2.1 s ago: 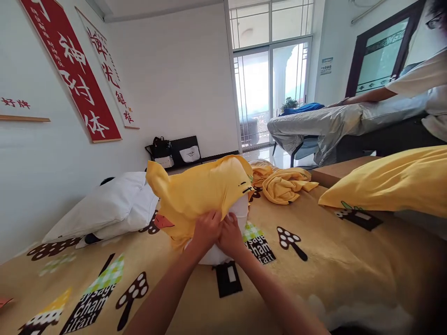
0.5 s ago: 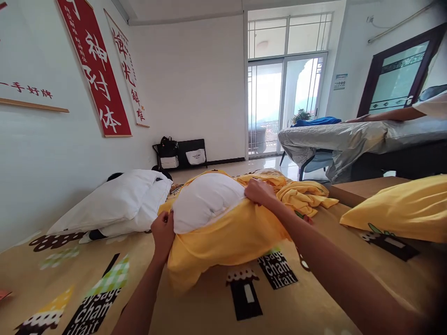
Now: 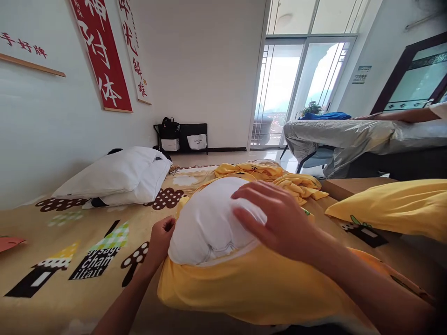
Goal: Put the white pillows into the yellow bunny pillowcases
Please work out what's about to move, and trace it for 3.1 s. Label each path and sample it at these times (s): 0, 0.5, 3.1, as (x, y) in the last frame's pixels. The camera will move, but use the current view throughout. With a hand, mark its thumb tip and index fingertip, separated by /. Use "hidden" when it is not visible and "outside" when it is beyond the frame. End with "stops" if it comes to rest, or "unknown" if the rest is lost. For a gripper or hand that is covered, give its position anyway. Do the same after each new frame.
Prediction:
yellow bunny pillowcase: (244, 284) (266, 279) (259, 243)
white pillow: (213, 221) (221, 213) (230, 184)
left hand: (179, 222)/(173, 231) (176, 264)/(184, 258) (178, 188)/(167, 198)
right hand: (237, 214)/(235, 208) (212, 257)/(206, 229) (308, 163)/(303, 165)

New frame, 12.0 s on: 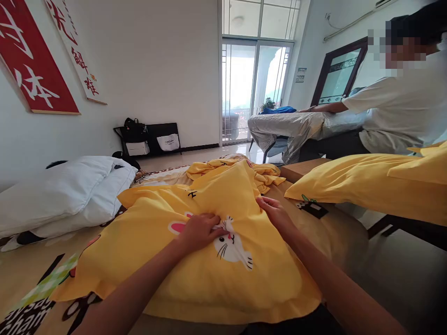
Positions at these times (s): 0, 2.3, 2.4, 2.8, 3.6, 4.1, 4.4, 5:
yellow bunny pillowcase: (199, 251) (205, 205) (208, 203) (197, 215) (209, 218) (223, 221) (219, 223) (224, 219)
left hand: (227, 230)/(217, 229) (102, 210)/(97, 199) unknown
right hand: (256, 198)/(251, 203) (279, 192)/(276, 200) (280, 191)/(277, 199) (272, 164)/(268, 144) (277, 172)/(279, 178) (294, 162)/(289, 168) (297, 175)/(303, 180) (302, 177)/(299, 168)

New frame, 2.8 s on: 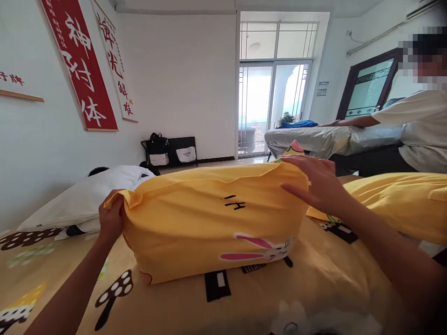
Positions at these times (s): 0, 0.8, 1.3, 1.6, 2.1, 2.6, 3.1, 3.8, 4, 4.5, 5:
yellow bunny pillowcase: (215, 221) (226, 225) (239, 228) (236, 229) (240, 227) (217, 242) (203, 252) (212, 262) (213, 264) (207, 254) (206, 252)
white pillow: hidden hidden hidden hidden hidden hidden (192, 215) (196, 220) (198, 224) (204, 213) (202, 205)
left hand: (124, 193)/(126, 195) (157, 221)/(158, 192) (161, 225)/(148, 239) (149, 210)/(144, 212) (162, 244)/(154, 207) unknown
right hand: (287, 179)/(283, 160) (291, 186)/(295, 193) (309, 179)/(305, 183) (312, 190)/(320, 196) (318, 193)/(317, 185) unknown

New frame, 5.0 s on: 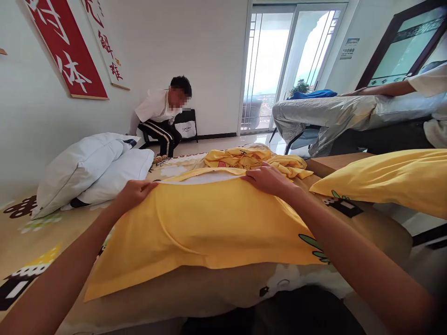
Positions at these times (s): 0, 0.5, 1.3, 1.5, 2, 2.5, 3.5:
yellow bunny pillowcase: (210, 223) (211, 243) (206, 222) (198, 223) (195, 195) (190, 188) (201, 203)
white pillow: (206, 179) (209, 192) (196, 178) (191, 194) (195, 224) (209, 246) (207, 226)
left hand: (158, 186)/(147, 197) (169, 201)/(164, 211) (133, 173)/(145, 161) (134, 188)/(150, 176) (127, 208)/(146, 196) (198, 200)/(202, 212) (186, 211)/(187, 220)
right hand: (243, 177)/(251, 183) (240, 191)/(249, 200) (267, 161)/(255, 153) (256, 174)/(239, 167) (268, 203)/(252, 195) (250, 207)/(239, 182) (269, 189)/(258, 175)

